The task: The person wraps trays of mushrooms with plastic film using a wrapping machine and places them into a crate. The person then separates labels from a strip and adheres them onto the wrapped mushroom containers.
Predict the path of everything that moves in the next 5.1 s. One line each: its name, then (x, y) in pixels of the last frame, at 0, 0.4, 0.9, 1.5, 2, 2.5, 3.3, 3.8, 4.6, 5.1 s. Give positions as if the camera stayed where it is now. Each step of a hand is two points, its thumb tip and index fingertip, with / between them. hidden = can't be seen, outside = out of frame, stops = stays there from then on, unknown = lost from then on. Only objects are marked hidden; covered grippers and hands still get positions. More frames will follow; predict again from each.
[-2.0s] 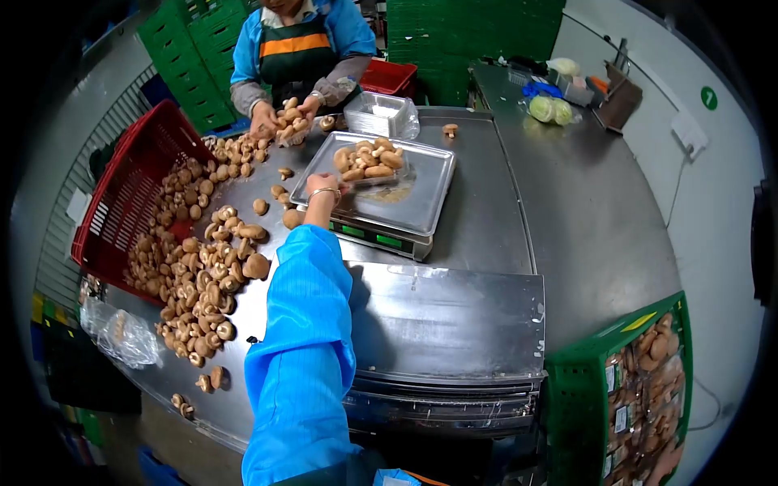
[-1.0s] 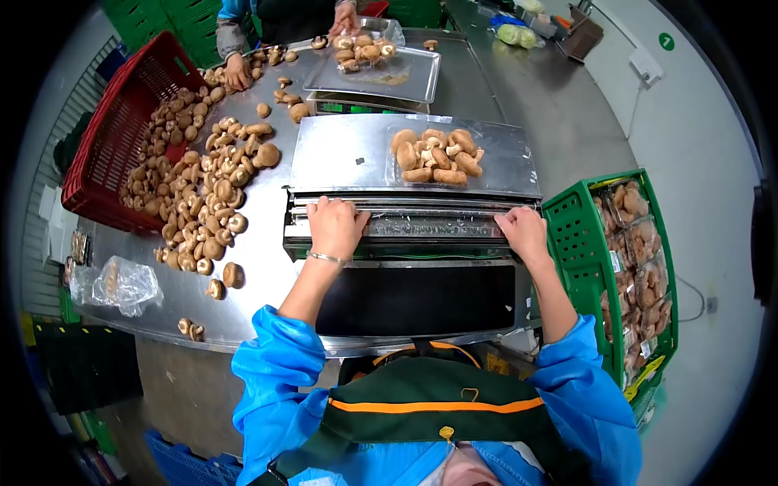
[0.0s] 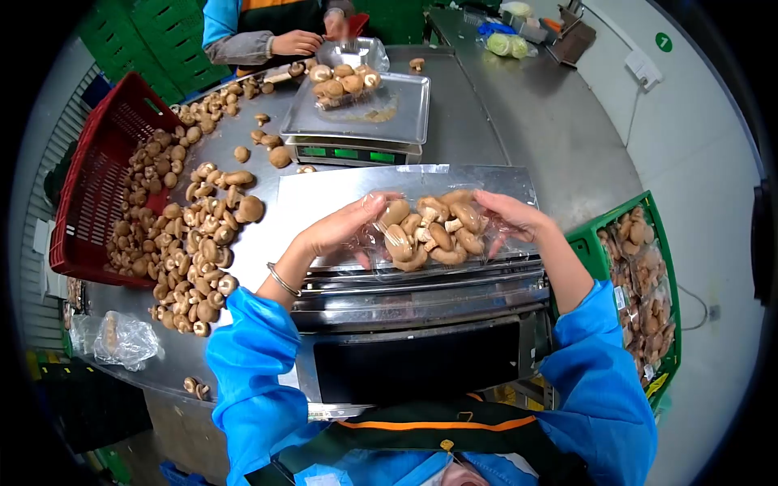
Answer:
clear tray of mushrooms: (432, 230) (444, 384) (422, 416) (532, 409) (675, 362) (690, 354) (693, 353) (678, 360) hidden hidden
clear tray of mushrooms: (344, 85) (344, 85) (344, 85) (344, 85) (344, 85) (344, 85) (344, 85) (344, 85) (344, 84) (414, 194)
clear plastic wrapping film: (432, 249) (440, 324) (427, 289) stops
left hand: (382, 193)/(400, 200) (363, 385)/(380, 366) (328, 401)/(336, 409) (536, 397)/(535, 387) (552, 356)/(562, 346) (618, 324)/(637, 308) (651, 344)/(663, 345) (656, 350)/(672, 345) (209, 332)/(204, 316) (372, 286)/(346, 220)
right hand: (476, 192)/(461, 199) (504, 348)/(484, 347) (515, 388)/(511, 381) (588, 420)/(576, 385) (681, 364)/(683, 367) (665, 357)/(687, 355) (672, 356)/(680, 350) (682, 319)/(692, 310) (380, 84)/(375, 83) (469, 208)/(462, 199)

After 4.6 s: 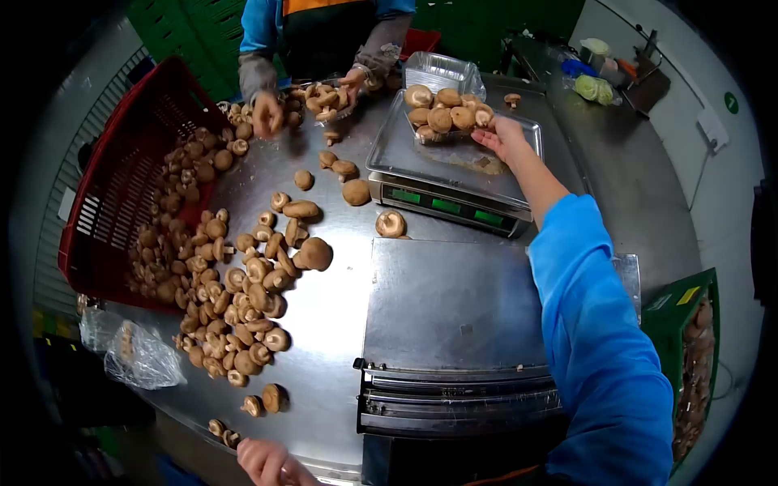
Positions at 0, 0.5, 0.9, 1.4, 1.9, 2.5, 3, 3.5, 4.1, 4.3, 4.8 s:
clear tray of mushrooms: (446, 114) (550, 292) (582, 343) (569, 337) (567, 329) (567, 329) (564, 342) (515, 458) outside outside (700, 353)
clear plastic wrapping film: (459, 401) (459, 401) (459, 401) (459, 401) (534, 395) (585, 311) (543, 338) (514, 381) stops
left hand: (284, 460)/(281, 450) (525, 433)/(546, 390) (546, 380)/(557, 303) (547, 378)/(544, 317) (465, 413)/(438, 415) (543, 271)/(567, 291) (558, 333)/(542, 321) (456, 466)/(460, 467) (460, 485)/(470, 484) outside (444, 154)/(431, 151)
right hand: (489, 123)/(481, 119) (599, 313)/(592, 300) (623, 362)/(635, 330) (579, 322)/(580, 298) (607, 385)/(618, 388) (700, 260)/(696, 263) (623, 310)/(592, 317) (580, 442)/(565, 435) outside/(501, 484) outside (713, 356)/(703, 346)

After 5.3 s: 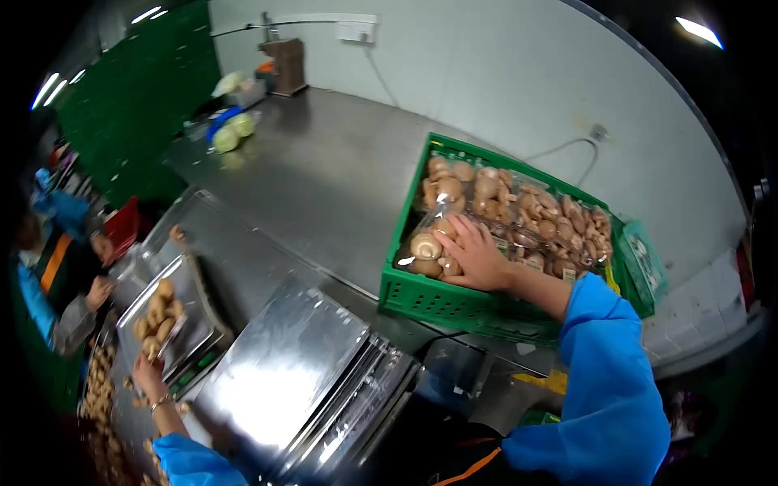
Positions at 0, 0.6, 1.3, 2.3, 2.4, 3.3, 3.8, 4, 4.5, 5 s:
clear tray of mushrooms: (157, 320) (237, 429) (254, 436) (252, 434) (271, 456) outside outside (559, 290) (494, 254) hidden
clear plastic wrapping film: (359, 419) (359, 419) (318, 425) (287, 410) (302, 426) (327, 432) stops
left hand: (140, 348)/(145, 346) (204, 457)/(208, 448) outside (199, 459)/(214, 437) (213, 481)/(229, 457) outside outside/(407, 485) (472, 461)/(469, 444) (374, 468)/(366, 459) outside
right hand: (446, 275)/(440, 230) (435, 235)/(433, 205) (360, 399)/(374, 389) (245, 388)/(256, 393) (268, 412)/(272, 409) (464, 450)/(458, 446) (498, 473)/(457, 456) (584, 250)/(550, 253) (501, 267)/(508, 231) (324, 318)/(316, 307)

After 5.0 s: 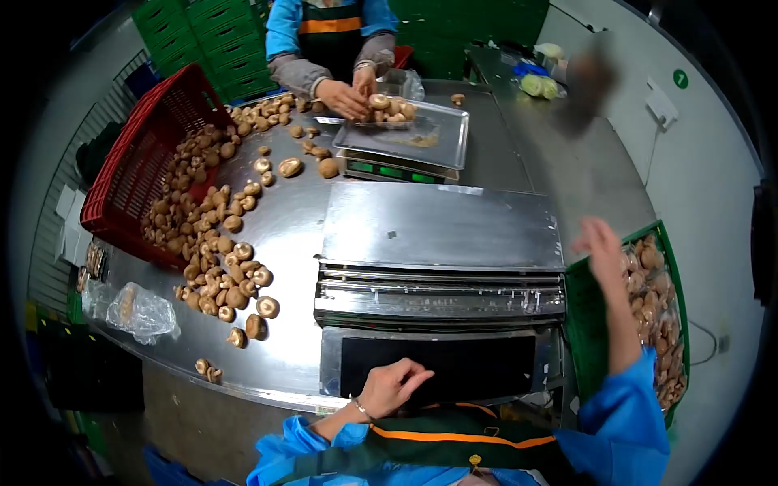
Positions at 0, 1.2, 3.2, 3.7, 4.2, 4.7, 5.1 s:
clear tray of mushrooms: (389, 112) (389, 112) hidden (408, 118) (445, 176) (492, 239) (467, 235)
pile of loose brown mushrooms: (221, 261) (190, 238) (227, 209) stops
left hand: (425, 376)/(418, 377) (172, 258)/(161, 259) unknown
right hand: (587, 228)/(582, 221) (501, 181)/(508, 193) unknown

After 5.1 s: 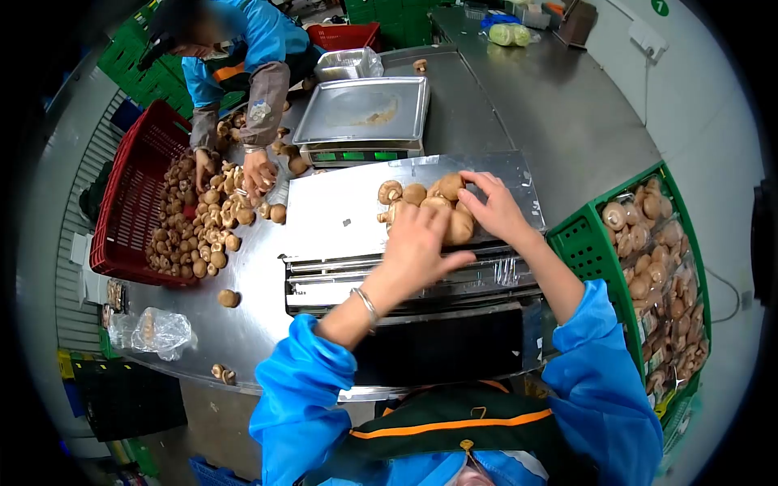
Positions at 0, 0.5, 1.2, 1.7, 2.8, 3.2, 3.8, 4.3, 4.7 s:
clear tray of mushrooms: (425, 209) (427, 209) (433, 201) (433, 201) (433, 336) (428, 404) (684, 363) (659, 333) (656, 334)
clear plastic wrapping film: (450, 282) (450, 282) (431, 272) (432, 195) (428, 276) stops
left hand: (457, 244)/(447, 208) (430, 238)/(406, 184) (341, 294)/(333, 304) (343, 143)/(363, 146) (355, 328)/(364, 334) (375, 396)/(382, 402) (551, 397)/(565, 385) (463, 352)/(458, 333) (425, 357)/(424, 348)
right hand: (462, 195)/(461, 175) (436, 214)/(450, 172) (514, 275)/(522, 284) (479, 119)/(469, 119) (501, 332)/(495, 326) (466, 396)/(468, 384) (711, 363)/(701, 334) (679, 327)/(680, 334) (670, 331)/(669, 333)

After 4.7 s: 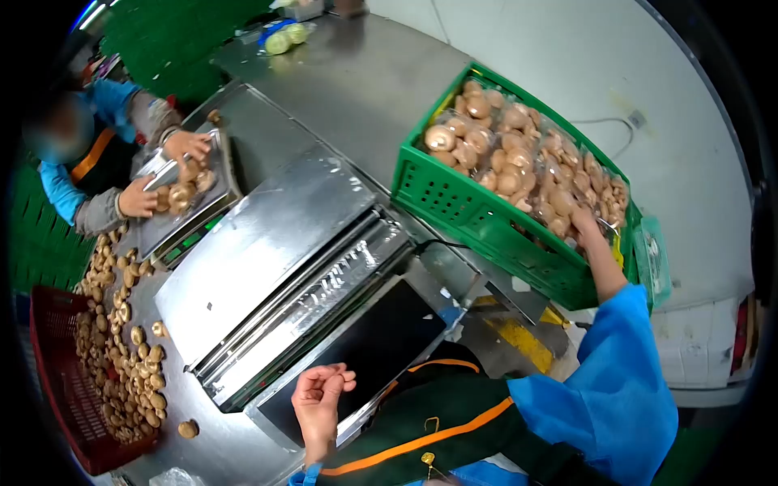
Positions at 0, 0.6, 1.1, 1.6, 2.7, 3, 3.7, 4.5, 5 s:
clear tray of mushrooms: (182, 188) (193, 186) (199, 194) (237, 270) (230, 258) (227, 258) (237, 268) stops
clear plastic wrapping film: (316, 295) (316, 295) (316, 295) (316, 295) (316, 295) (316, 295) (316, 295) (321, 319) (315, 319)
left hand: (341, 379)/(333, 373) (247, 442)/(244, 438) (168, 389)/(158, 380) (205, 281)/(179, 266) (222, 285)/(210, 256) (215, 288)/(201, 272) (243, 306)/(210, 264) (244, 412)/(247, 428) (208, 422)/(216, 435)
right hand: (570, 196)/(573, 197) (223, 160)/(228, 156) (238, 168)/(238, 168) (284, 255)/(271, 214) (255, 283)/(239, 265) (233, 243)/(222, 231) (247, 270)/(226, 232) (393, 270)/(417, 283) (395, 241)/(422, 247)

